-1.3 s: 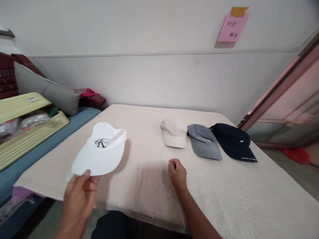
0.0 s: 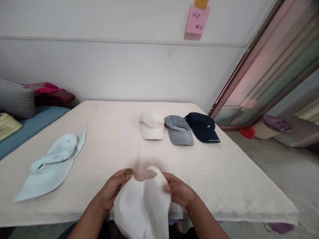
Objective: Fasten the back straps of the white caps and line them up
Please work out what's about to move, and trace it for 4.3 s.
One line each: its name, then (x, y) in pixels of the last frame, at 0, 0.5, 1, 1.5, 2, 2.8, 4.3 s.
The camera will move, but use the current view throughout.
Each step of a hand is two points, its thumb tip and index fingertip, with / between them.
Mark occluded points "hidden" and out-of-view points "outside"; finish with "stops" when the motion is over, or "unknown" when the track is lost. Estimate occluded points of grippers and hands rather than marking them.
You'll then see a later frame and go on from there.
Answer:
white cap with CK logo: (143, 207) (150, 210) (152, 212) (152, 211) (152, 213) stops
left hand: (133, 176)/(134, 179) (145, 178)/(147, 180) (146, 177)/(146, 183) (144, 173)/(146, 178) (143, 176)/(144, 181) (144, 175)/(145, 180) (142, 177)/(143, 181)
right hand: (164, 189)/(153, 184) (166, 168)/(165, 166) (156, 174)/(155, 176) (155, 175)/(156, 176) (149, 175)/(150, 178) (151, 173)/(154, 177) (146, 178)/(144, 175)

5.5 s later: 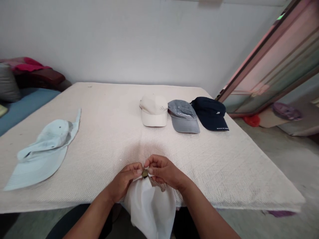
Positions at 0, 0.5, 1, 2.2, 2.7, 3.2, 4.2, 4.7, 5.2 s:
white cap with CK logo: (152, 208) (151, 209) (151, 210) (151, 211) (150, 211) (150, 211) (200, 193) (234, 162) (252, 164)
left hand: (143, 171)/(140, 175) (144, 171)/(142, 174) (145, 173)/(141, 176) (143, 170)/(139, 172) (146, 173)/(145, 177) (145, 173)/(142, 176) (159, 160)/(164, 161) (163, 151)/(169, 150) (165, 157)/(171, 158)
right hand: (148, 170)/(147, 167) (149, 166)/(149, 163) (147, 167)/(152, 173) (145, 175)/(150, 176) (147, 174)/(149, 175) (148, 175)/(150, 178) (205, 149)/(198, 150) (244, 173)/(229, 155) (276, 178)/(269, 174)

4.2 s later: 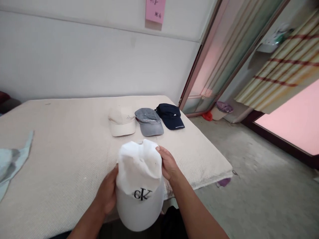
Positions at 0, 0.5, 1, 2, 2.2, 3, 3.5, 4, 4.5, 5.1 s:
white cap with CK logo: (140, 183) (156, 152) (192, 151) (171, 154) stops
bluish-white cap with polo logo: (10, 165) (10, 165) (10, 165) (10, 165) hidden (105, 179) (93, 210) (103, 217) (105, 216) (100, 223)
left hand: (123, 166)/(128, 166) (126, 157)/(131, 155) (131, 163)/(135, 162) outside outside (72, 191)/(89, 188) (86, 190)/(88, 184) (105, 186)/(108, 190) (104, 181)/(110, 184) (101, 186)/(105, 189)
right hand: (157, 147)/(154, 149) (180, 159)/(174, 148) (211, 157)/(208, 156) (98, 179)/(94, 181) (91, 185)/(87, 187) (118, 163)/(113, 165) (117, 187)/(110, 184) (127, 161)/(126, 160) (124, 161)/(123, 165) (109, 179)/(110, 185)

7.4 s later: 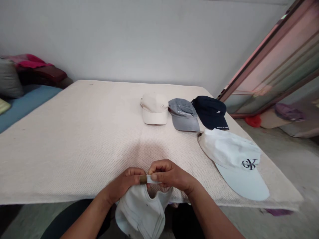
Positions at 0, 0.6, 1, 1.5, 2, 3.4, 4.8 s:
left hand: (144, 180)/(145, 184) (146, 179)/(145, 186) (147, 180)/(144, 187) (147, 180)/(151, 182) (142, 177)/(146, 176) unknown
right hand: (151, 178)/(151, 179) (151, 181)/(152, 182) (149, 179)/(152, 180) (148, 179)/(143, 173) (153, 176)/(147, 170) (149, 172)/(152, 176) (153, 169)/(154, 175)

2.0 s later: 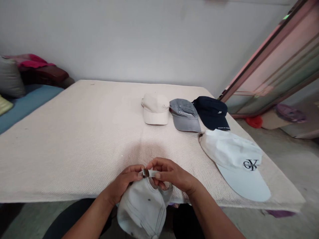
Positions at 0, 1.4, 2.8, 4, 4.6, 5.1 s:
bluish-white cap with polo logo: (143, 208) (144, 208) (144, 208) (153, 184) (165, 168) (167, 160)
right hand: (154, 176)/(148, 170) (151, 172)/(154, 176) (155, 168)/(156, 175) (173, 158)/(166, 152) (184, 143)/(179, 134) unknown

